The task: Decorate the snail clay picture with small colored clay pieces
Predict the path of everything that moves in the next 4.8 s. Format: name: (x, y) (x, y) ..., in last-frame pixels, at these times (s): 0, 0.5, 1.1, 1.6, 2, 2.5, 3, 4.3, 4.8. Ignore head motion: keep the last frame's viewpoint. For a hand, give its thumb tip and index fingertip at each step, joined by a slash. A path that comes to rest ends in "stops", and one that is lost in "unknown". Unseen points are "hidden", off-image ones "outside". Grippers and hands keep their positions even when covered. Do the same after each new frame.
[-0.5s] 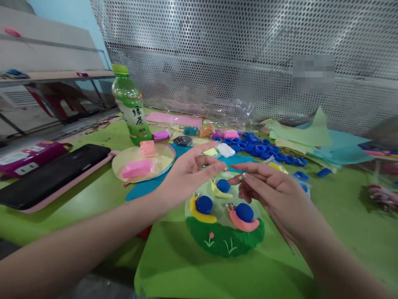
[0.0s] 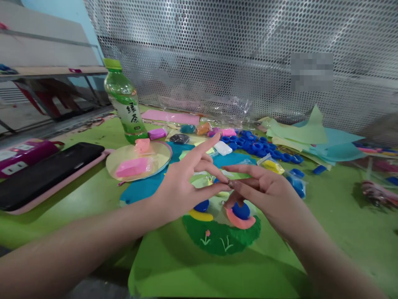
left hand: (226, 185)/(223, 134) (228, 186)/(231, 130) (224, 172)/(216, 147) (215, 157)/(213, 147) (202, 146)/(207, 140) (221, 163)/(217, 143) (225, 180)/(229, 150) (216, 158)/(209, 144) (224, 167)/(215, 145)
right hand: (226, 184)/(220, 170) (226, 183)/(220, 175) (240, 169)/(232, 168) (246, 163)/(243, 161) (252, 160)/(254, 168) (246, 166)/(242, 168) (228, 177)/(220, 163) (234, 173)/(231, 171) (238, 167)/(232, 171)

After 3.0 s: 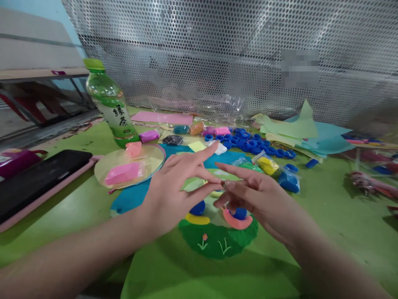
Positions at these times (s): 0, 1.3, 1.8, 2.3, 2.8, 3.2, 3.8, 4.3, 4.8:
thin light green clay strip: hidden hidden hidden (222, 182) (219, 178) (217, 175) hidden hidden hidden
left hand: (220, 183)/(222, 151) (210, 160)/(202, 145) (218, 168)/(208, 146) (224, 177)/(218, 154) (209, 159)/(217, 156) (195, 151)/(211, 154) (193, 147)/(207, 147) (203, 150)/(218, 156) (203, 160)/(230, 164)
right hand: (223, 179)/(215, 164) (229, 174)/(225, 172) (232, 167)/(227, 172) (218, 188)/(220, 171) (229, 182)/(219, 181) (229, 184)/(218, 183) (226, 187)/(229, 154) (222, 200)/(232, 148) (218, 211)/(228, 149)

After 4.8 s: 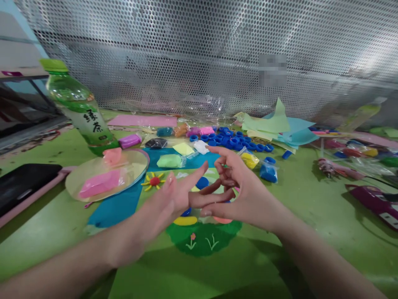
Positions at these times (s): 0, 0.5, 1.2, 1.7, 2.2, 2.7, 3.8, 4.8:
thin light green clay strip: hidden hidden (217, 202) (217, 207) (217, 208) (217, 208) hidden (206, 207)
left hand: (177, 163)/(211, 163) (174, 156)/(209, 165) (175, 149)/(207, 166) (172, 162)/(203, 166) (187, 183)/(199, 167) (190, 165)/(204, 172) (186, 164)/(223, 186) (181, 181)/(221, 186)
right hand: (200, 210)/(208, 149) (207, 209)/(212, 146) (213, 204)/(213, 145) (212, 211)/(210, 150) (213, 218)/(212, 151) (213, 217)/(211, 151) (197, 212)/(193, 177) (211, 195)/(200, 186)

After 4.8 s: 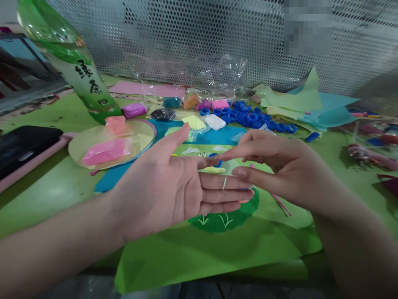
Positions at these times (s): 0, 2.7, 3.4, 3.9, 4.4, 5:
thin light green clay strip: (225, 183) (227, 221) (226, 219) (227, 219) stops
right hand: (232, 170)/(218, 159) (236, 222)/(228, 224) (235, 224)/(227, 225) (234, 219)/(227, 224) (242, 211)/(236, 222) (243, 203)/(227, 201)

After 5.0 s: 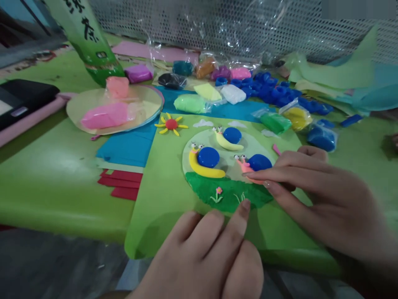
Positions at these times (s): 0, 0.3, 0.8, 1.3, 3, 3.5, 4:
tiny light green clay piece: hidden hidden hidden hidden hidden (282, 148) (279, 123)
left hand: (227, 251)/(240, 244) (219, 248)/(232, 247) unknown
right hand: (267, 183)/(247, 180) (280, 164)/(265, 155) (320, 127)/(307, 108) (325, 120)/(306, 98) (274, 171)/(248, 98) unknown

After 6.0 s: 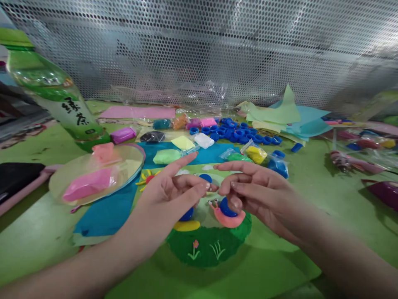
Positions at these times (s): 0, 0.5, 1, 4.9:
left hand: (209, 181)/(196, 154) (210, 183)/(194, 154) (207, 193)/(202, 161) (185, 217)/(197, 184)
right hand: (230, 181)/(221, 170) (227, 187)/(222, 172) (220, 207)/(220, 169) (251, 177)/(231, 175)

